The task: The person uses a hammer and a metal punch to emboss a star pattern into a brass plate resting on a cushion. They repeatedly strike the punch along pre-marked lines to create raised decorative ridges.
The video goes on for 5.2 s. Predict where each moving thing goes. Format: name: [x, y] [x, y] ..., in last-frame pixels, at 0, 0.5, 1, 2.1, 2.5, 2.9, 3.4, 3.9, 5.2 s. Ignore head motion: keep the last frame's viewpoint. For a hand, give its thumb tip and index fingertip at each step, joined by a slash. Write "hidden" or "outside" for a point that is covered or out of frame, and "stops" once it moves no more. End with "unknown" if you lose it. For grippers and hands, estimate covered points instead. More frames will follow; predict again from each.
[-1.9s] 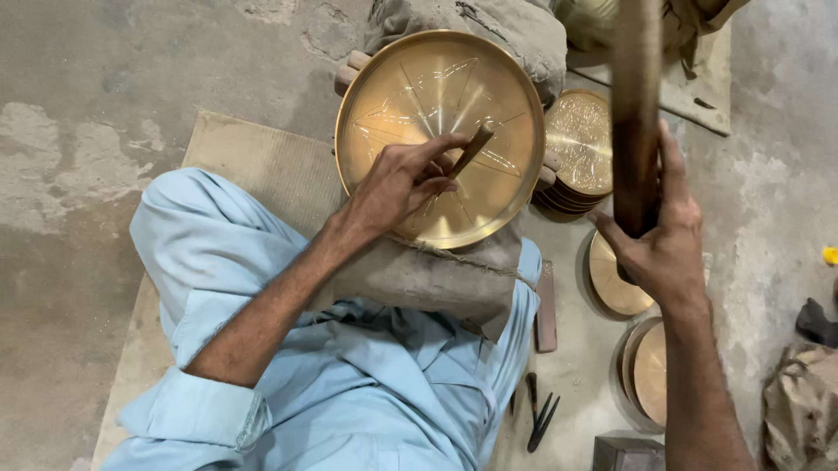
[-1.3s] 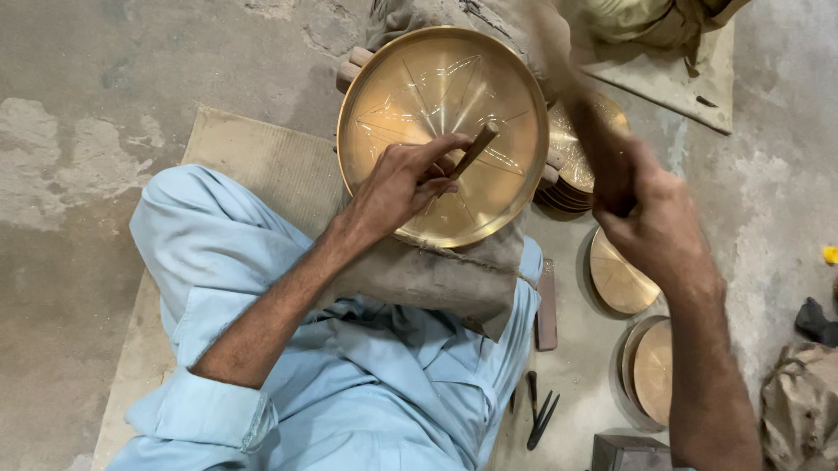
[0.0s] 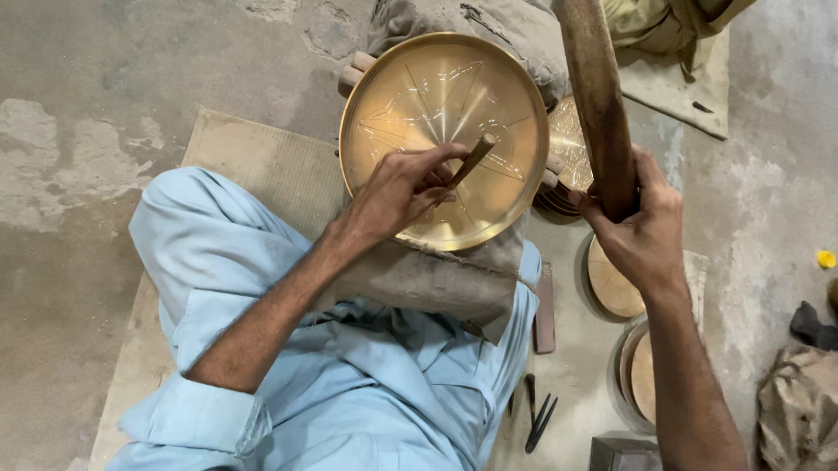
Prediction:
wooden mallet stick: [600, 98] [604, 101] [588, 118] [591, 141] [543, 187] [613, 198] [603, 181] [609, 147] [602, 115]
metal punch: [469, 164] [470, 166] [471, 170] [470, 176] [475, 183] [480, 195] [454, 140] [467, 138] [466, 136]
left hand: [450, 194]/[468, 147] [451, 196]/[469, 148] [451, 198]/[470, 155] [447, 204]/[471, 162] [446, 207]/[476, 172] [442, 210]/[480, 178] [457, 173]/[455, 123] [461, 171]/[466, 122] [459, 167]/[463, 122]
right hand: [578, 199]/[609, 144] [589, 201]/[606, 131] [593, 198]/[614, 145] [578, 222]/[599, 178] [580, 246]/[586, 199] [568, 254]/[586, 223] [583, 250]/[613, 210] [619, 216]/[649, 154] [630, 160]/[634, 82]

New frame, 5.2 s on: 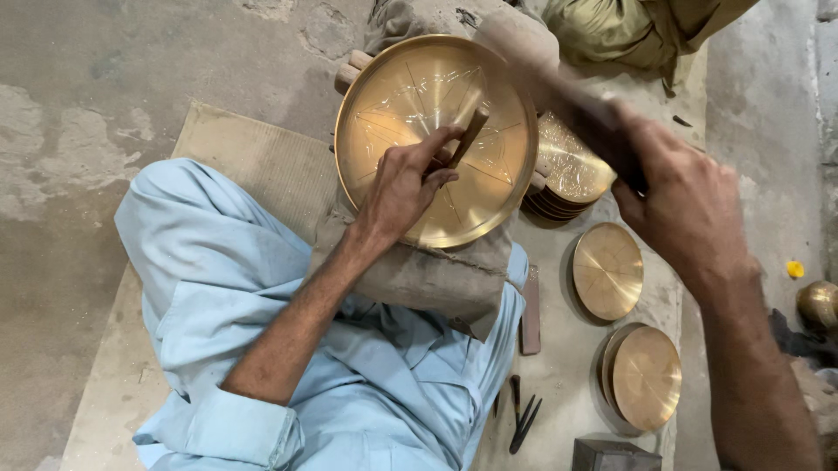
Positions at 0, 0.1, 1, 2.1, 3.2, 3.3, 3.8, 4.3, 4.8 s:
wooden mallet stick: [596, 124] [610, 129] [593, 83] [612, 124] [591, 129] [542, 111] [579, 135] [589, 141] [614, 132]
metal punch: [465, 141] [463, 143] [445, 143] [433, 157] [427, 171] [426, 170] [424, 178] [428, 178] [443, 154]
left hand: [457, 172]/[463, 127] [455, 171]/[460, 126] [449, 175]/[442, 134] [446, 182]/[430, 143] [446, 185]/[426, 165] [447, 187]/[428, 168] [445, 190]/[422, 159] [449, 194]/[426, 166] [457, 177]/[435, 122]
right hand: [621, 168]/[626, 94] [626, 162]/[615, 98] [613, 132]/[595, 63] [613, 135]/[570, 81] [589, 131]/[531, 94] [579, 133]/[529, 76] [560, 138]/[515, 99] [577, 144]/[530, 105] [611, 198]/[632, 126]

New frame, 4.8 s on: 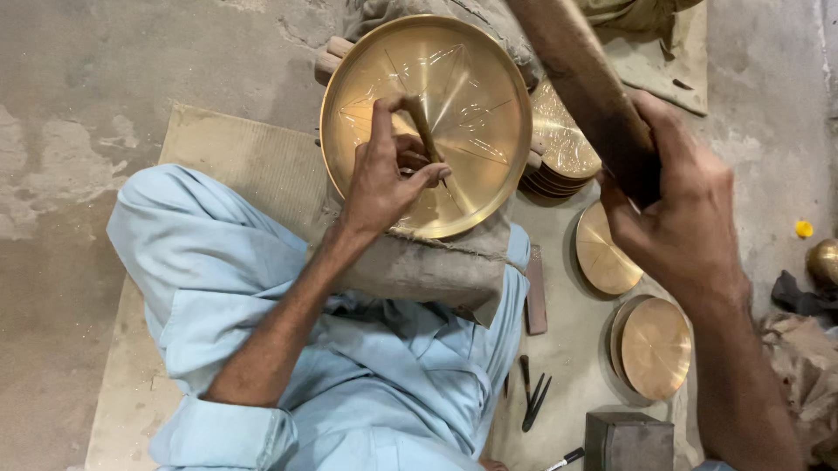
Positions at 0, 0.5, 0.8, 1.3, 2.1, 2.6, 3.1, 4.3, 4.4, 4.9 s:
wooden mallet stick: [602, 105] [618, 163] [588, 171] [579, 174] [599, 177] [585, 194] [605, 208] [564, 239] [617, 253] [608, 263]
metal punch: [427, 139] [484, 157] [489, 159] [490, 165] [493, 168] [496, 177] [497, 182] [492, 202] [491, 204] [490, 210]
left hand: [444, 162]/[416, 106] [462, 182]/[487, 141] [465, 185]/[491, 142] [464, 191]/[495, 151] [466, 194]/[498, 156] [463, 197]/[502, 163] [464, 203]/[505, 171] [464, 202]/[498, 188] stops
right hand: [603, 175]/[621, 96] [608, 228]/[652, 170] [607, 229]/[632, 172] [612, 227]/[631, 170] [610, 230]/[627, 190] [601, 245]/[615, 209] [588, 256]/[607, 233] [559, 283]/[579, 257] [557, 282]/[578, 260] [549, 281]/[569, 267]

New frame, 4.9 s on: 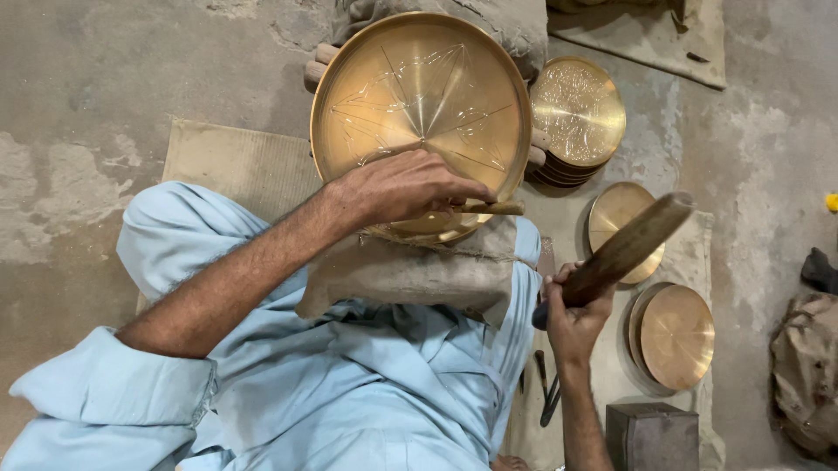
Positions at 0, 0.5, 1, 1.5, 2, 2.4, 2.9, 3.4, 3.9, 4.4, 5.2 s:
wooden mallet stick: [615, 258] [606, 265] [601, 274] [581, 261] [550, 261] [566, 272] [548, 290] [557, 286] [561, 228] [545, 216] [555, 232]
metal punch: [486, 208] [482, 210] [480, 212] [469, 164] [474, 200] [479, 211] [474, 219] [472, 215] [459, 176] [459, 182] [457, 190]
left hand: [455, 199]/[493, 189] [453, 201]/[487, 195] [447, 198]/[484, 197] [443, 192]/[472, 150] [443, 204]/[478, 190] [449, 210]/[484, 201] [448, 209]/[482, 210] [446, 206]/[477, 203] [434, 196]/[462, 169] [430, 199]/[463, 169] [429, 188]/[464, 173]
right hand: [553, 278]/[575, 263] [546, 282]/[566, 266] [539, 285]/[557, 274] [531, 292]/[554, 271] [518, 303]/[553, 268] [521, 311]/[560, 279] [517, 318]/[555, 295] [521, 312]/[557, 286] [546, 281]/[581, 242] [563, 270]/[584, 220] [544, 281]/[573, 245]

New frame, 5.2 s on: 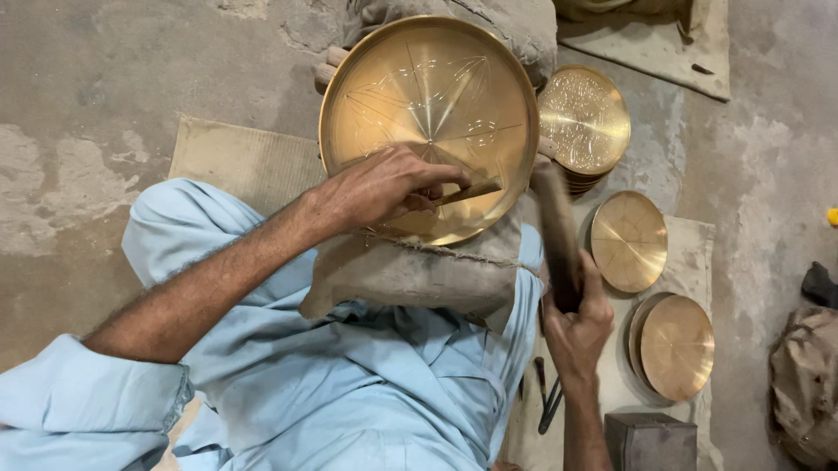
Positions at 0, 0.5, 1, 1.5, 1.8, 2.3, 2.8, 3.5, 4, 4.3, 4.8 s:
wooden mallet stick: [559, 238] [551, 247] [541, 243] [533, 243] [547, 249] [572, 238] [579, 205] [535, 225] [677, 237] [673, 223] [609, 131]
metal punch: [463, 194] [463, 199] [461, 197] [460, 199] [457, 201] [441, 171] [445, 177] [451, 183] [355, 91] [355, 86] [397, 84]
left hand: [436, 191]/[471, 178] [433, 201]/[469, 184] [425, 201]/[464, 185] [425, 200]/[462, 186] [424, 197]/[458, 186] [421, 199]/[450, 153] [421, 200]/[453, 166] [415, 204]/[448, 170] [375, 138]/[358, 83] [382, 125]/[349, 66] [407, 121]/[391, 64]
right hand: [547, 286]/[577, 251] [543, 294]/[568, 256] [546, 292]/[567, 254] [540, 298]/[557, 256] [538, 296]/[558, 261] [547, 291]/[574, 251] [559, 265]/[596, 217] [547, 285]/[568, 227] [577, 268]/[631, 237] [526, 251]/[559, 221] [571, 214]/[615, 157]

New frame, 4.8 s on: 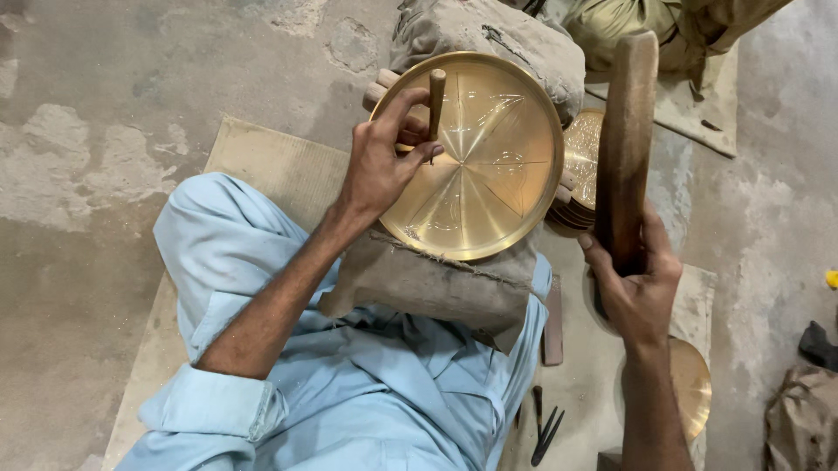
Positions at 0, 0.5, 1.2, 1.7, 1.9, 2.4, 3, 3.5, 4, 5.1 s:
wooden mallet stick: [625, 167] [595, 111] [570, 106] [586, 85] [593, 74] [583, 71] [582, 98] [589, 124] [591, 136] [573, 134]
metal punch: [435, 111] [434, 112] [433, 113] [436, 117] [437, 116] [435, 117] [437, 123] [441, 127] [449, 131] [448, 140]
left hand: [439, 145]/[431, 94] [441, 146]/[431, 90] [439, 147]/[433, 94] [439, 148]/[439, 101] [437, 149]/[438, 99] [438, 150]/[437, 103] [439, 157]/[438, 107] [440, 159]/[443, 109] [437, 162]/[448, 115] [437, 171]/[450, 125]
right hand: [586, 240]/[629, 191] [606, 193]/[643, 128] [608, 156]/[601, 81] [613, 145]/[607, 49] [621, 145]/[617, 60] [619, 130]/[606, 49] [613, 140]/[602, 63] [616, 157]/[601, 89] [615, 174]/[599, 104] [603, 181]/[597, 110]

